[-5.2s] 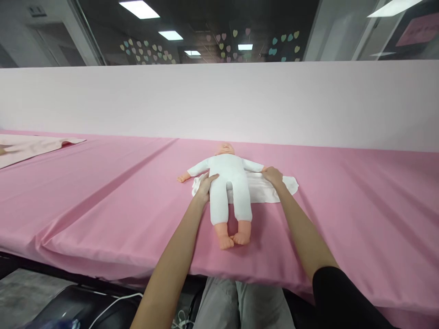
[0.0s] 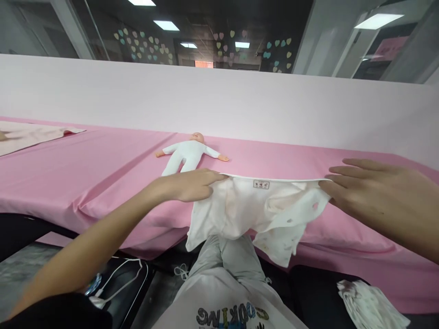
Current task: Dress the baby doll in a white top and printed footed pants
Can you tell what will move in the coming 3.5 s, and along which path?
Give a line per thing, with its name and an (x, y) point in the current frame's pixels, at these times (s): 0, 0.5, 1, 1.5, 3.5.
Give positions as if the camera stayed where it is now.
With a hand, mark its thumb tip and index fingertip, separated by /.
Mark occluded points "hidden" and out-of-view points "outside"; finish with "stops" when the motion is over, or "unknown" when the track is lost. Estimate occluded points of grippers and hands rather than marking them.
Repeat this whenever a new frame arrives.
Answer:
white printed baby top: (252, 210) (283, 267) (246, 223) (238, 203) (214, 271)
left hand: (202, 188)/(229, 184) (212, 186)/(219, 196) (232, 206)/(207, 204) (234, 184)/(221, 186) unknown
right hand: (351, 184)/(324, 197) (331, 218)/(323, 238) (269, 192)/(280, 196) (250, 182)/(257, 187) (221, 254)/(224, 248)

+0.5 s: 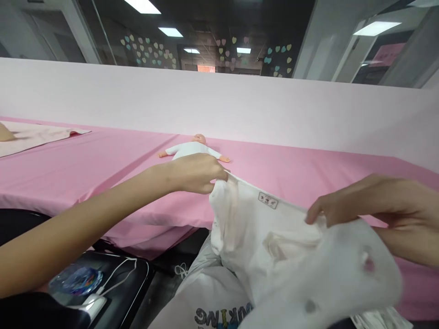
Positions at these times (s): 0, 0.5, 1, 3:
white printed baby top: (281, 256) (246, 217) (239, 200) (215, 263)
left hand: (214, 182)/(221, 192) (233, 201)/(210, 198) (235, 181)/(223, 183) unknown
right hand: (325, 208)/(319, 228) (268, 188)/(279, 193) (250, 180)/(258, 184) (222, 248)/(225, 243)

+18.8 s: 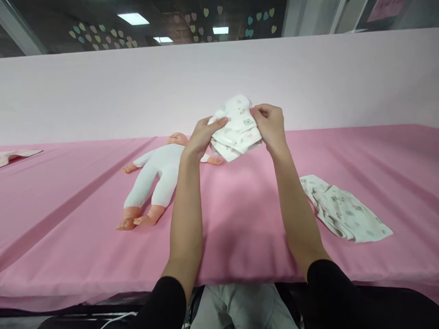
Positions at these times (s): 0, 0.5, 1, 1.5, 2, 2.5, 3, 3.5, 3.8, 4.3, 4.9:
white printed baby top: (236, 128) (218, 161) (227, 150) (247, 167) (252, 170) (262, 162) (239, 169) (257, 159) (244, 163) (255, 154) (254, 166)
left hand: (229, 120)/(228, 125) (228, 124)/(234, 109) (231, 130)/(234, 105) (225, 139)/(234, 136) (248, 153)/(248, 134) (233, 174)/(240, 162) (227, 122)/(239, 118) (214, 122)/(221, 119) (240, 122)/(242, 102) (238, 132)/(241, 132) (243, 116)/(253, 115)
right hand: (252, 107)/(250, 115) (214, 145)/(210, 125) (233, 128)/(226, 115) (262, 110)/(256, 99) (279, 111)/(269, 109) (298, 108)/(291, 103) (238, 143)/(237, 138) (256, 129)/(247, 120) (245, 118)/(238, 118) (281, 119)/(284, 99) (248, 129)/(237, 115)

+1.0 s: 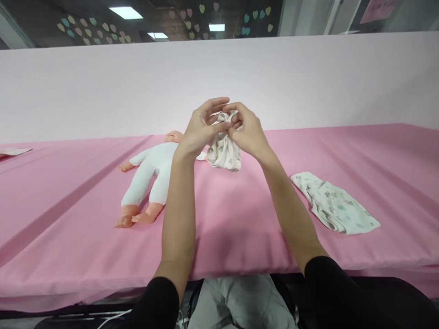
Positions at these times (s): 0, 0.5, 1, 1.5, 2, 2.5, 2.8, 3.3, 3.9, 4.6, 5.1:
white printed baby top: (224, 146) (244, 164) (249, 166) (259, 158) (236, 166) (254, 156) (241, 160) (252, 150) (251, 162) (260, 150) (228, 163)
left hand: (228, 127)/(231, 102) (222, 136)/(231, 133) (245, 149)/(245, 131) (230, 171)/(237, 159) (225, 119)/(236, 116) (212, 119)/(218, 116) (237, 119)/(239, 99) (235, 129)/(238, 129) (240, 113)/(250, 112) (238, 150)/(242, 148) (220, 120)/(228, 121)
right hand: (230, 125)/(224, 112) (259, 107)/(252, 97) (275, 108)/(266, 107) (293, 106)/(286, 100) (235, 140)/(234, 134) (253, 126)/(244, 117) (242, 116)/(235, 115) (277, 116)/(280, 97) (245, 126)/(234, 112) (280, 96)/(272, 93) (274, 114)/(269, 116)

